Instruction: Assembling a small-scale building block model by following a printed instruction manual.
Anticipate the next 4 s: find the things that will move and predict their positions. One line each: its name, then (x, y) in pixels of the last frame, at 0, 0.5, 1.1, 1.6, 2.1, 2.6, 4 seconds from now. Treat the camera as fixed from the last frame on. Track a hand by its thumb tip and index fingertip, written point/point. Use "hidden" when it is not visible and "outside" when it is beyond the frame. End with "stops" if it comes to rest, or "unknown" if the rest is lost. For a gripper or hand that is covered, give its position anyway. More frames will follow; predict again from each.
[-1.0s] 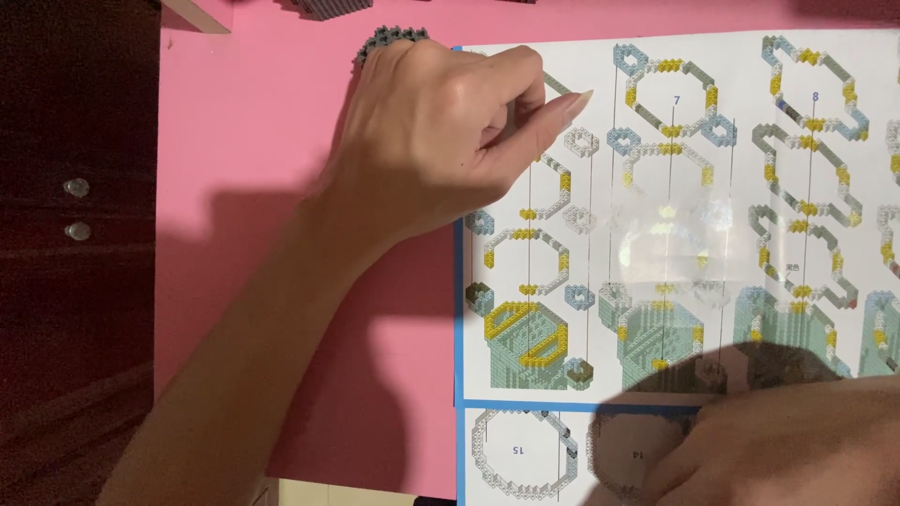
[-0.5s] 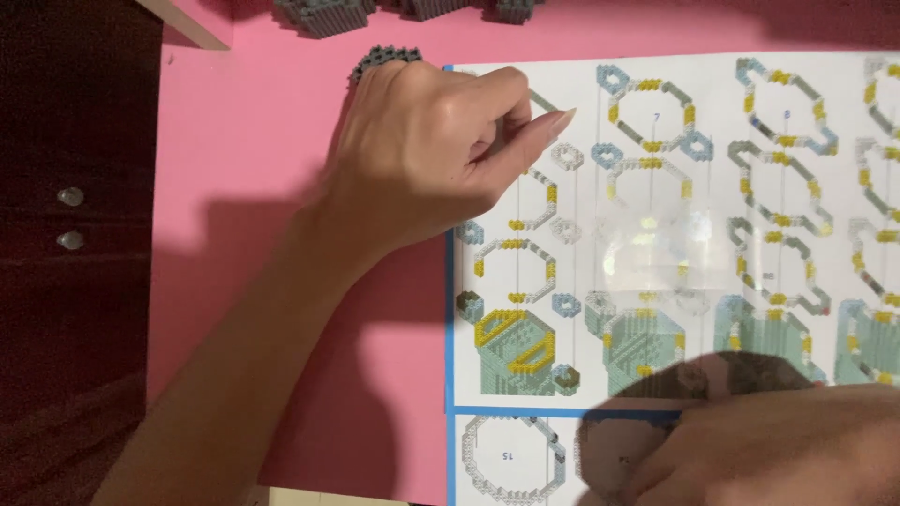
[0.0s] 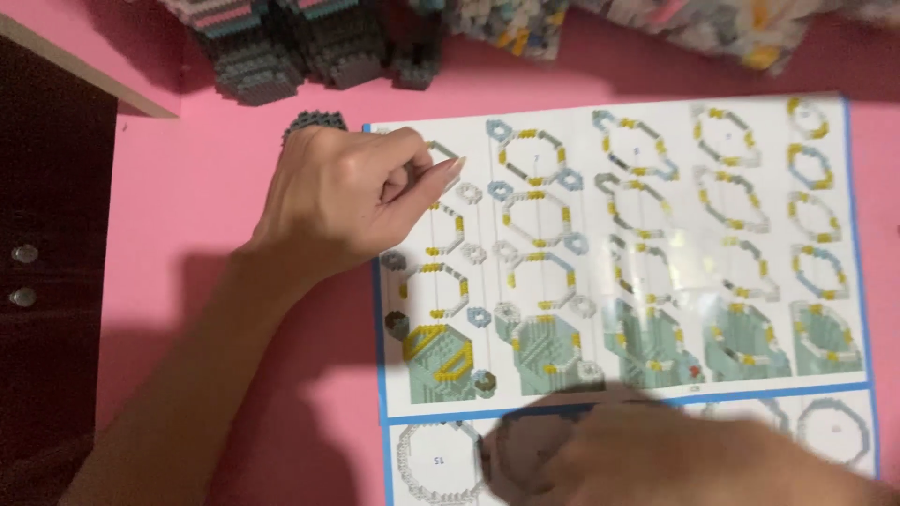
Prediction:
blue-bordered printed instruction sheet: (619, 309) (619, 309) (619, 309) (620, 341) (670, 336) (716, 331) (664, 340)
left hand: (454, 167)/(402, 193) (443, 152)/(405, 197) (466, 157)/(415, 205) (439, 101)/(400, 162) (389, 94)/(517, 102) (543, 287)/(577, 180) (514, 294)/(535, 265)
right hand: outside/(470, 491) outside/(504, 466) (594, 443)/(594, 369) (542, 475)/(535, 429) unknown

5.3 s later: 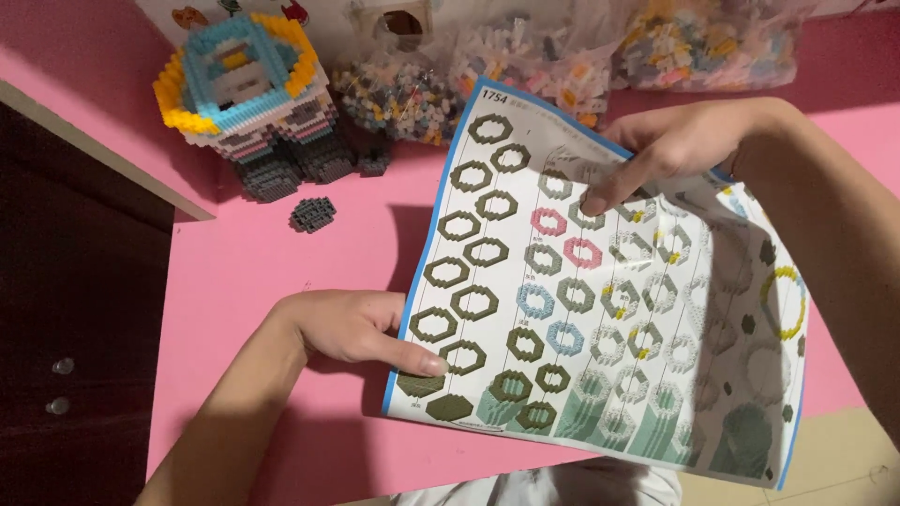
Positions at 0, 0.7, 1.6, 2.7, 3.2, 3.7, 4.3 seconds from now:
blue-bordered printed instruction sheet: (605, 295) (633, 281) (599, 285) (570, 299) (562, 286) (545, 280) (532, 292)
left hand: (434, 371)/(424, 380) (439, 356)/(411, 371) (367, 167)/(424, 186) (414, 216)/(425, 224) (403, 205)/(392, 218) (409, 200)/(392, 225) (422, 221)/(437, 229)
right hand: (588, 216)/(633, 207) (637, 200)/(635, 209) (660, 357)/(652, 304) unknown

